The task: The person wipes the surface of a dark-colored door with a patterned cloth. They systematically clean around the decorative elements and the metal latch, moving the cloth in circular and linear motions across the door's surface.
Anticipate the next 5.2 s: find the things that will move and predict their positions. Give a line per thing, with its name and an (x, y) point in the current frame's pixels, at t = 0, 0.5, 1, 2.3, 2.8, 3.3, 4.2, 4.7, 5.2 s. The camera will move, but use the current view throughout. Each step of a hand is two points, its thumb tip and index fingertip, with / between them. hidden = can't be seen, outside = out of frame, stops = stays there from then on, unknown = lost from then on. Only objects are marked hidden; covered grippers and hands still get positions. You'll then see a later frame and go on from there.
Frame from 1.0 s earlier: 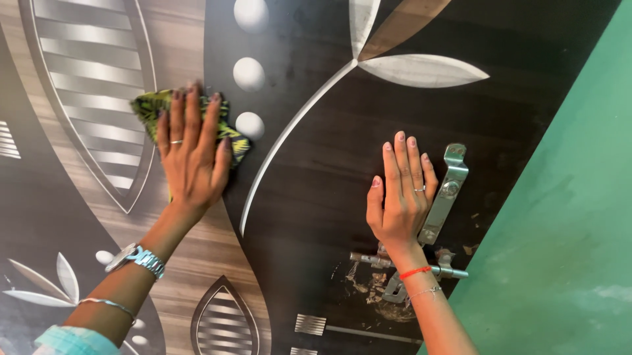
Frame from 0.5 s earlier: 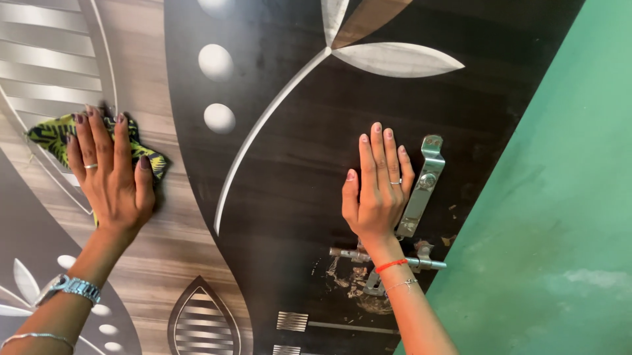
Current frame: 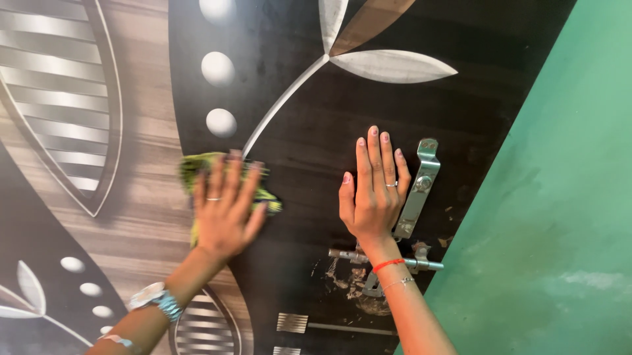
green and black patterned cloth: (225, 187) (311, 182) (305, 178) (308, 177) (303, 189) (341, 181) (322, 100) (258, 71) (146, 130)
left hand: (265, 203)/(258, 164) (353, 218)/(360, 172) (344, 196)/(337, 146) (322, 192)/(311, 139) (239, 161)/(212, 118) (245, 165)/(219, 123) (239, 166)/(215, 128) (230, 166)/(192, 133) (215, 172)/(174, 143)
right hand: (351, 172)/(362, 139) (354, 176)/(367, 152) (350, 177)/(366, 154) (313, 207)/(318, 174) (310, 204)/(317, 187) (311, 198)/(359, 172) (296, 136)/(304, 92) (248, 94)/(225, 44) (169, 148)/(116, 125)

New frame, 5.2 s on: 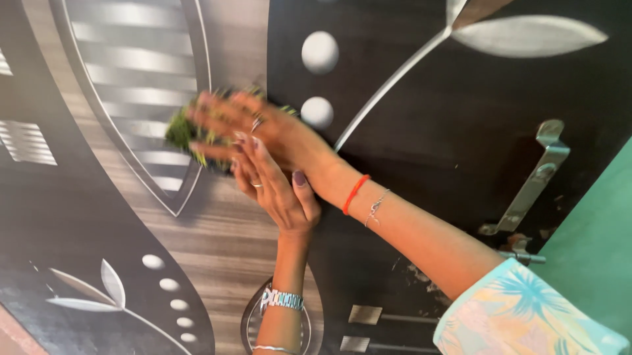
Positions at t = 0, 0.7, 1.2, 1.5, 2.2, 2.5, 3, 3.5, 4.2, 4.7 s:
green and black patterned cloth: (219, 128) (366, 76) (448, 108) (562, 129) (507, 251) (499, 148) (350, 159) (347, 176) (301, 186) (262, 184)
left hand: (296, 173)/(253, 143) (297, 161)/(268, 124) (301, 160)/(278, 122) (303, 158)/(281, 121) (298, 159)/(275, 121) (298, 158)/(274, 120) (358, 214)/(359, 175) (364, 224)/(368, 175) (347, 229)/(307, 157) (262, 203)/(273, 173)
right hand: (240, 146)/(193, 124) (355, 126)/(340, 70) (430, 155)/(424, 101) (518, 145)/(585, 96) (505, 243)/(519, 224) (438, 196)/(490, 151) (376, 173)/(369, 111) (414, 131)/(429, 68) (417, 125)/(429, 73) (417, 126)/(426, 76)

